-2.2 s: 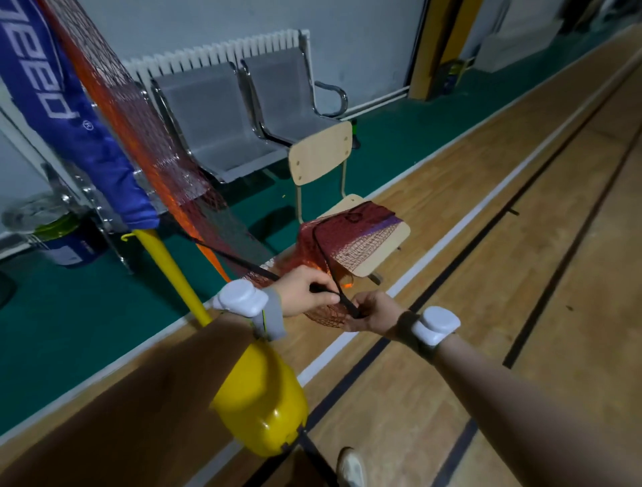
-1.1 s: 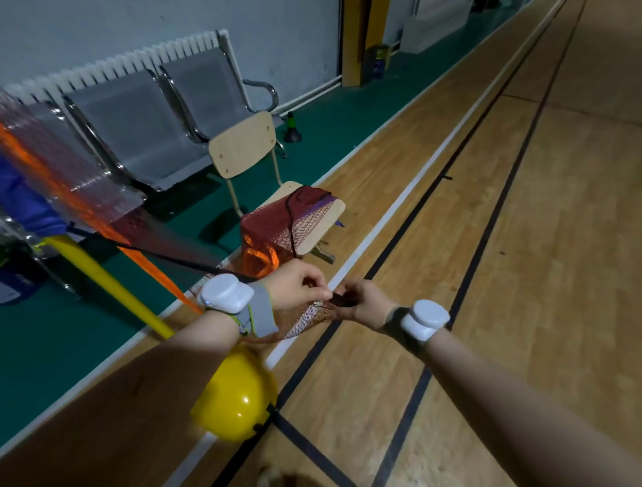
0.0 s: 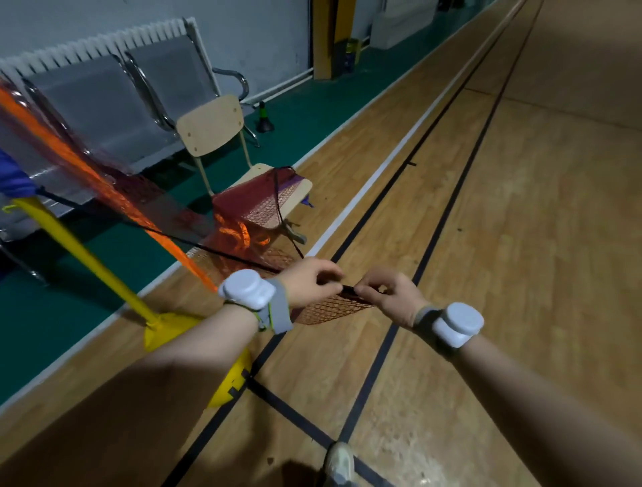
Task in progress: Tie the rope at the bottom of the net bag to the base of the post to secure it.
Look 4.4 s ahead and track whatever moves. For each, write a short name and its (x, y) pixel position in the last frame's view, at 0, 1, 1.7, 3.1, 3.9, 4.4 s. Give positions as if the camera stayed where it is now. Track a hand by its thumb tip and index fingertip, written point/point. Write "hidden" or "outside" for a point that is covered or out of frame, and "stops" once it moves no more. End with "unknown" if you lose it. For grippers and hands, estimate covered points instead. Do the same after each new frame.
red badminton net with orange and black edges: (241, 251) (333, 326) (418, 385) (609, 399) outside outside
left hand: (342, 284)/(345, 277) (298, 351)/(309, 366) (456, 442)/(446, 408) outside/(637, 441) outside outside
right hand: (354, 287)/(352, 294) (377, 334)/(393, 326) (475, 431)/(478, 430) (633, 432)/(641, 429) outside outside

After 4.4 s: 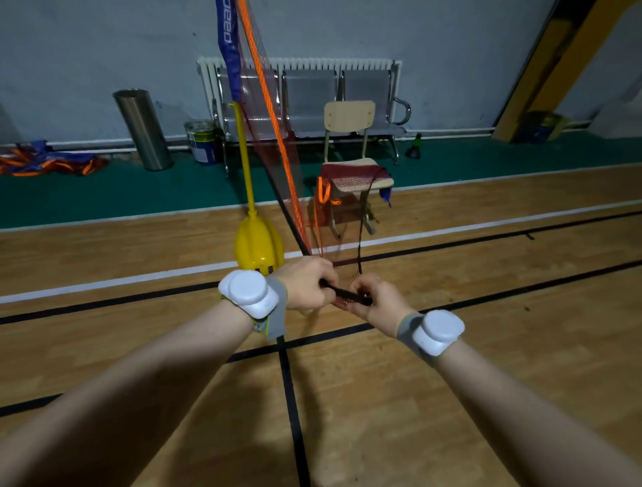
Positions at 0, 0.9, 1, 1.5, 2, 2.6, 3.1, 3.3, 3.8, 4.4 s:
red badminton net with orange and black edges: (331, 246) (408, 355) (428, 374) (422, 410) (361, 430) outside outside outside outside outside
left hand: (328, 290)/(333, 294) (409, 337)/(425, 323) (425, 340)/(426, 341) (416, 353)/(406, 378) (344, 383)/(333, 419) outside outside outside outside unknown
right hand: (348, 303)/(348, 297) (428, 351)/(420, 338) (438, 360)/(432, 350) (410, 393)/(396, 359) (393, 437)/(392, 435) outside outside outside outside outside

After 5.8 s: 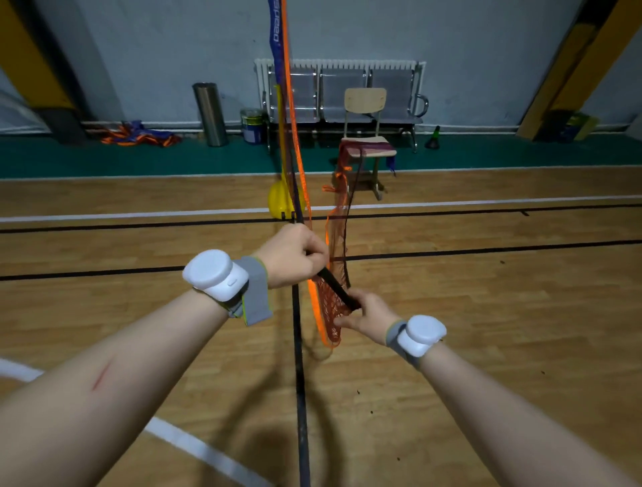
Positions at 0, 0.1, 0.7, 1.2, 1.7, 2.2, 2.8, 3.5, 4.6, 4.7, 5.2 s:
red badminton net with orange and black edges: (329, 301) (333, 306) (351, 369) (289, 446) (300, 476) outside outside hidden hidden hidden hidden
left hand: (312, 257)/(306, 274) (309, 256)/(301, 273) (339, 346)/(374, 323) (283, 409)/(278, 443) (248, 415)/(265, 409) outside outside unknown
right hand: (334, 320)/(336, 300) (352, 325)/(351, 308) (362, 354)/(361, 351) (307, 448)/(314, 405) (377, 468)/(374, 466) outside outside unknown

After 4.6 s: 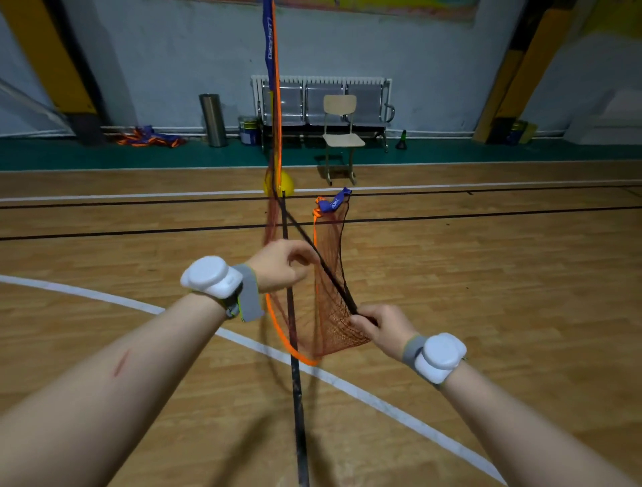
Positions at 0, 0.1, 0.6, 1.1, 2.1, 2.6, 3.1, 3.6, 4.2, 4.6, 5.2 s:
red badminton net with orange and black edges: (321, 306) (329, 316) (326, 354) (204, 393) (263, 424) outside outside outside outside outside hidden
left hand: (303, 267)/(319, 265) (320, 296)/(346, 285) (328, 323)/(325, 333) (215, 337)/(201, 364) outside outside outside outside unknown
right hand: (352, 316)/(359, 335) (346, 324)/(354, 340) (338, 354)/(341, 345) (261, 368)/(255, 356) outside outside outside outside outside outside unknown

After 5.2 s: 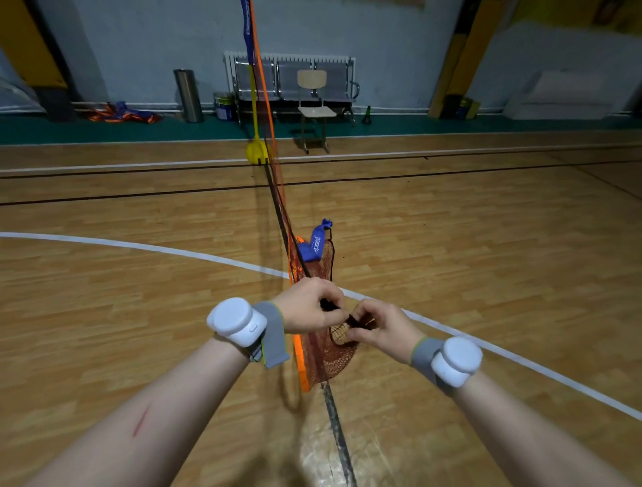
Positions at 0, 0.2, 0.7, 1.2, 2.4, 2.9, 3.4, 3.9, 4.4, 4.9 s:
red badminton net with orange and black edges: (321, 339) (331, 339) (357, 351) (368, 331) (375, 486) outside outside outside hidden hidden
left hand: (348, 314)/(341, 319) (374, 314)/(358, 320) (375, 320)/(362, 331) (400, 378)/(424, 356) outside outside outside outside unknown
right hand: (345, 332)/(352, 326) (348, 337)/(344, 323) (389, 357)/(384, 361) (421, 384)/(432, 399) outside outside outside unknown

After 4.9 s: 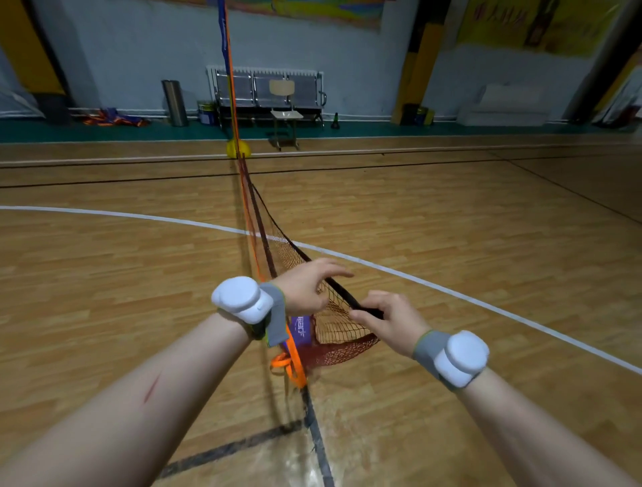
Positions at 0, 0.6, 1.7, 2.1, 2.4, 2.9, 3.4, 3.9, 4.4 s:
red badminton net with orange and black edges: (286, 261) (347, 369) (175, 439) outside outside outside outside hidden hidden
left hand: (326, 296)/(355, 279) (375, 338)/(382, 354) outside outside outside outside outside unknown
right hand: (350, 310)/(355, 318) (386, 413)/(388, 405) outside outside outside outside outside unknown

